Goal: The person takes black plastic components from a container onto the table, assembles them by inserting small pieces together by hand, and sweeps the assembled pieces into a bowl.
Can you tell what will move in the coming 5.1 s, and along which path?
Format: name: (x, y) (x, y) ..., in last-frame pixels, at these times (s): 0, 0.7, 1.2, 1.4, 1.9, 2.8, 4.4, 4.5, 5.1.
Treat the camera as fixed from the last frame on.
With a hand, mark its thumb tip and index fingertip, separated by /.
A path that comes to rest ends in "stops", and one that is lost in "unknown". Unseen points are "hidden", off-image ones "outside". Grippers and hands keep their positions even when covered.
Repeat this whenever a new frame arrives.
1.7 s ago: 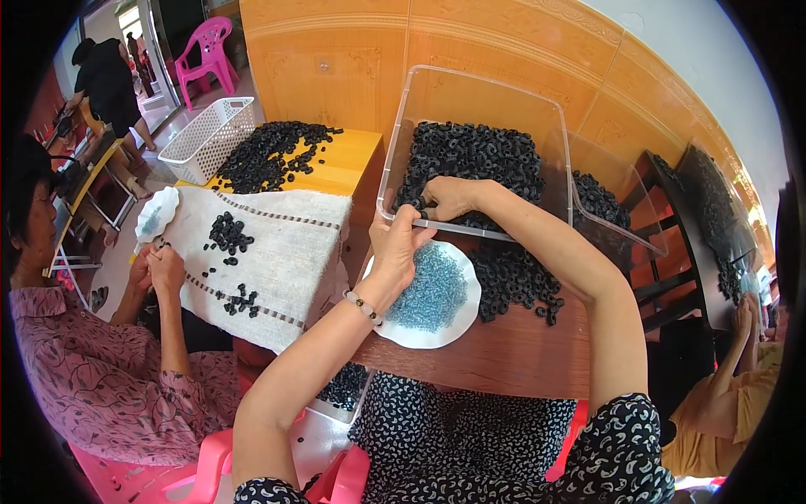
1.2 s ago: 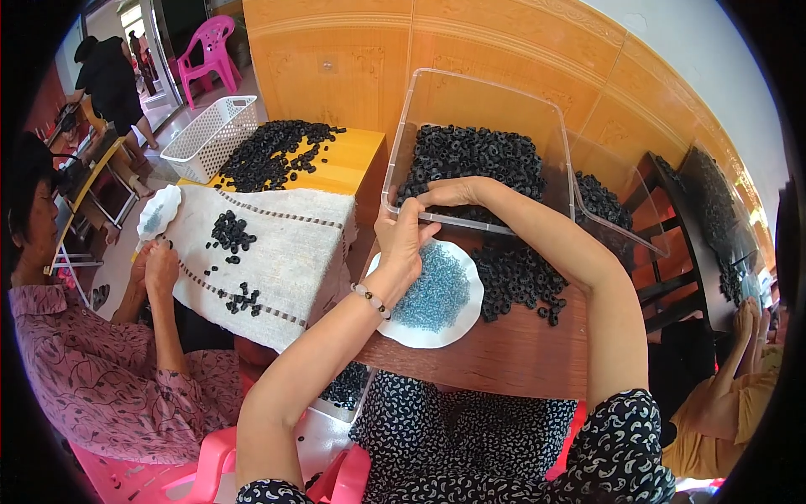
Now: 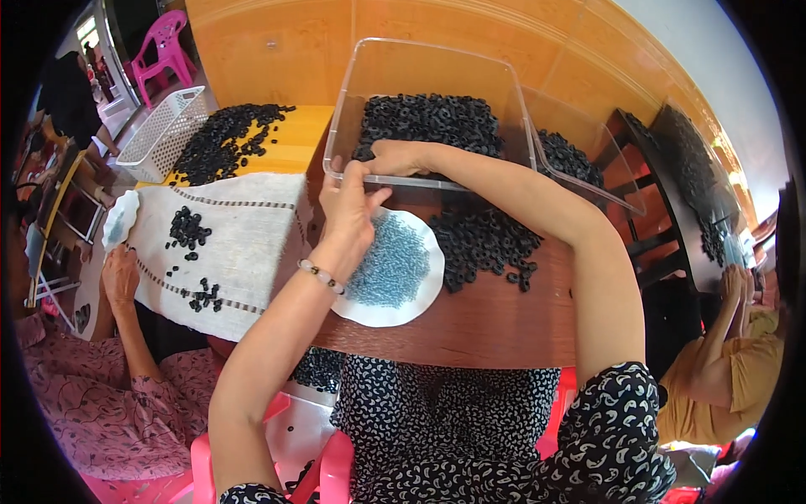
clear plastic bin of black parts: (431, 122) (433, 136) stops
handful of black plastic parts: (368, 154) (442, 120) (484, 126) (526, 190) (504, 280) (504, 300) stops
left hand: (365, 164)/(345, 156) (367, 129)/(366, 139) (386, 190)/(384, 173) (461, 269)/(474, 254) (464, 268)/(484, 251) (447, 271)/(468, 252) (463, 343)/(481, 346) (467, 352)/(482, 358) (477, 356)/(485, 361)
right hand: (350, 174)/(378, 175) (410, 100)/(421, 114) (448, 93)/(461, 116) (491, 150)/(502, 177) (497, 268)/(495, 275) (533, 252)/(510, 260) (546, 290)/(538, 283) (547, 293)/(541, 286) (538, 293)/(540, 279)

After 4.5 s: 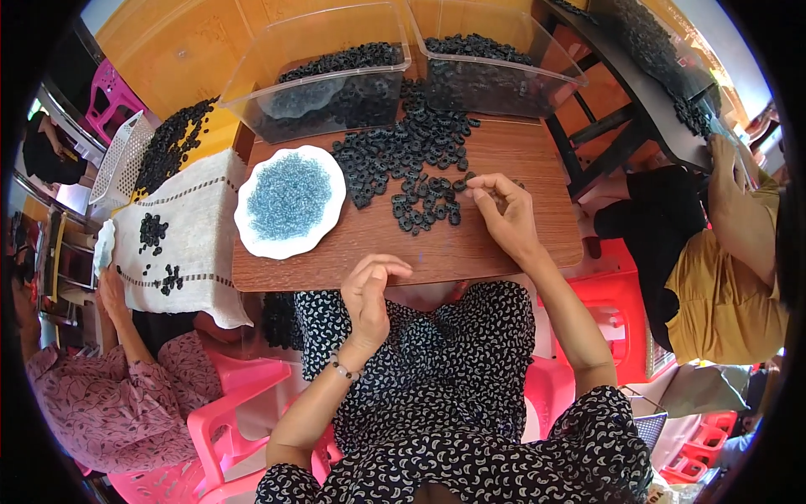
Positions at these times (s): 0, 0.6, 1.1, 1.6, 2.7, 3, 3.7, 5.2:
small black plastic shell: hidden hidden hidden (427, 273) (336, 238) (332, 238) (343, 236) (408, 261)
left hand: (379, 267)/(407, 273) (391, 270)/(410, 276) (396, 263)/(409, 257) (419, 272)/(426, 258) (332, 243)/(339, 223) (336, 242)/(335, 220) (336, 243)/(344, 221) (401, 267)/(413, 250)
right hand: (478, 189)/(470, 184) (471, 194)/(469, 177) (458, 199)/(456, 191) (432, 281)/(427, 264) (316, 186)/(312, 175) (317, 194)/(316, 183) (348, 226)/(341, 217) (445, 228)/(445, 216)

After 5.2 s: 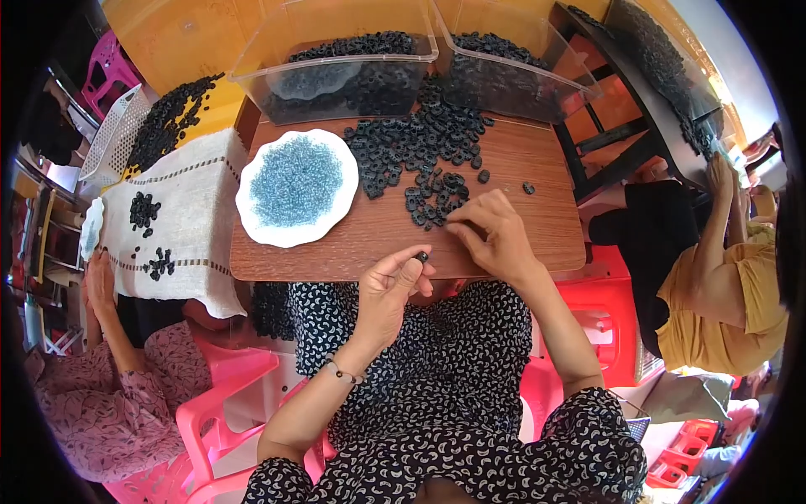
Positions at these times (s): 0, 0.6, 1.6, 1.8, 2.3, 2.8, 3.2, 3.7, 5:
small black plastic shell: (422, 257) (417, 256) (443, 281) (449, 283) (465, 296) (467, 318) (465, 319) (459, 309) (473, 331)
left hand: (416, 263)/(426, 246) (412, 260)/(422, 243) (447, 284)/(449, 268) (455, 288)/(458, 273) (463, 299)/(475, 288) (466, 319)/(476, 302) (466, 320)/(475, 302) (455, 309)/(467, 294) (468, 329)/(480, 319)
right hand: (459, 225)/(460, 213) (458, 218)/(453, 210) (471, 291)/(471, 294) (474, 294)/(475, 300) (481, 302)/(480, 307) (487, 320)/(488, 312) (485, 322)/(484, 317) (477, 311)/(478, 310) (498, 339)/(451, 290)

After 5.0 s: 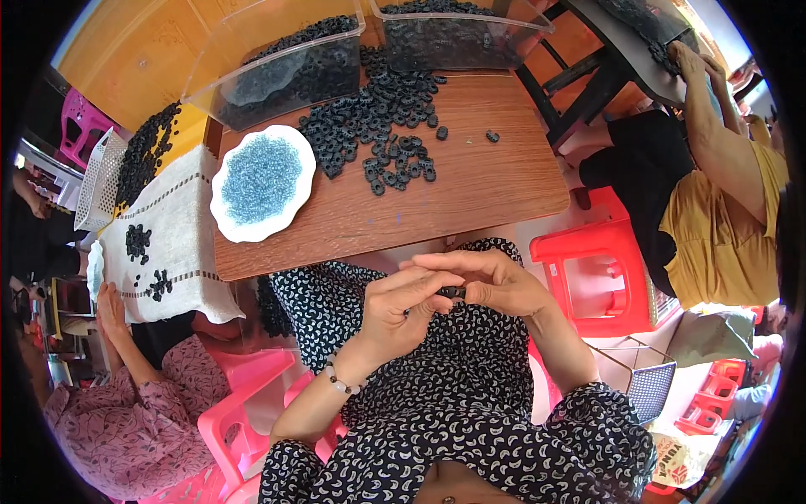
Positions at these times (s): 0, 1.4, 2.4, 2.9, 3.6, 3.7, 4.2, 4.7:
small black plastic shell: (442, 132) (442, 132) (445, 134) (419, 196) (384, 230) (382, 228) (359, 243) (333, 237)
left hand: (443, 291)/(456, 278) (405, 247)/(409, 228) (419, 253)/(427, 245) (398, 237)/(410, 222) (372, 228)/(388, 213) (369, 227)/(385, 213) (360, 247)/(364, 230) (324, 241)/(341, 225)
right hand: (471, 297)/(420, 253) (425, 74)/(430, 79) (450, 138)/(446, 124) (431, 206)/(419, 187) (408, 198)/(400, 183) (392, 175)/(386, 162) (311, 179)/(306, 176) (299, 192)/(297, 189)

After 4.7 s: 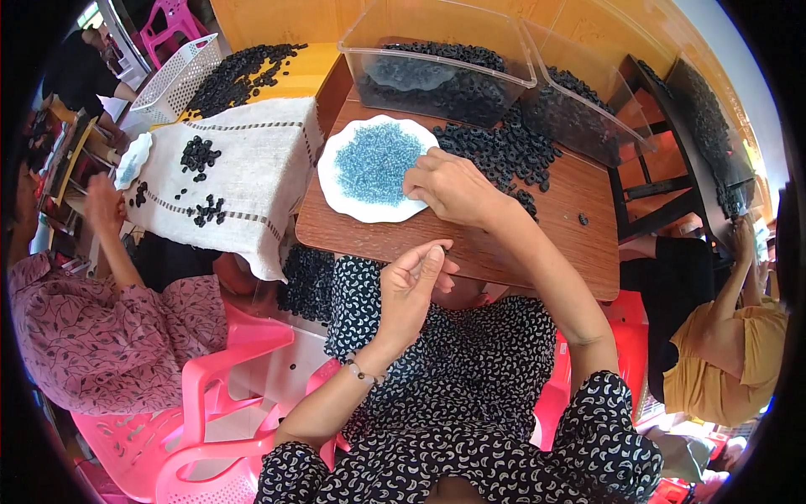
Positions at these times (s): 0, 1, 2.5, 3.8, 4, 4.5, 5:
small black plastic shell: (442, 249) (440, 249) (451, 270) (463, 281) (456, 276) (456, 279) (460, 283)
left hand: (438, 250)/(450, 242) (432, 245)/(447, 246) (460, 281)/(456, 251) (473, 288)/(475, 270) (469, 283)/(470, 265) (469, 286)/(468, 266) (473, 290)/(472, 270)
right hand: (416, 193)/(415, 190) (416, 129)/(413, 124) (482, 269)/(484, 261) (502, 249)/(503, 252) (544, 213)/(547, 215) (515, 182)/(521, 182) (512, 180)/(522, 183)

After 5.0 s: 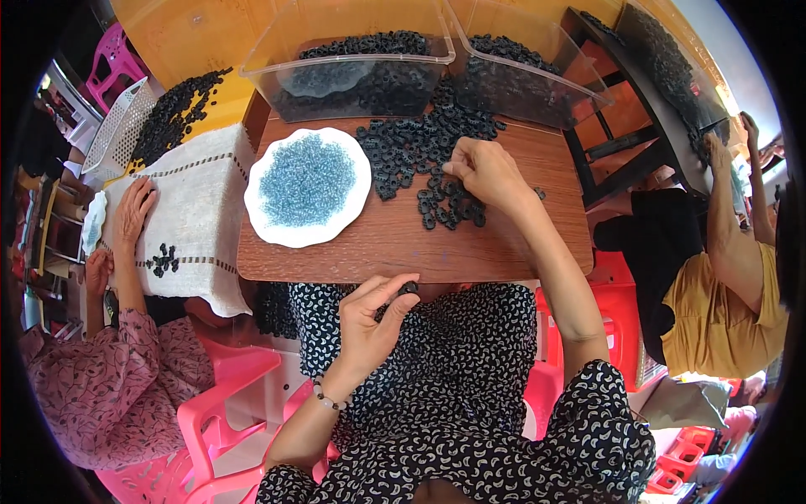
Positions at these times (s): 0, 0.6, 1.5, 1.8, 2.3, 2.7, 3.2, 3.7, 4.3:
small black plastic shell: (408, 289) (409, 288) (417, 295) (420, 299) (421, 301) (429, 308) (430, 317) stops
small black plastic cap: hidden (430, 272) (426, 293) (426, 296) (426, 300) (436, 309) (437, 316) stops
left hand: (418, 297)/(415, 275) (417, 297)/(416, 274) (420, 302)/(421, 279) (423, 305)/(425, 284) (422, 308)/(426, 290) (427, 310)/(433, 291) (416, 316)/(434, 301) (415, 315)/(435, 302) (433, 322)/(438, 298)
right hand: (450, 166)/(462, 167) (440, 270)/(431, 264) (436, 292)/(428, 284) (440, 297)/(435, 296) (435, 307)/(435, 305) (440, 312)/(422, 271) (445, 326)/(403, 294) (432, 324)/(402, 287) (448, 310)/(402, 287)

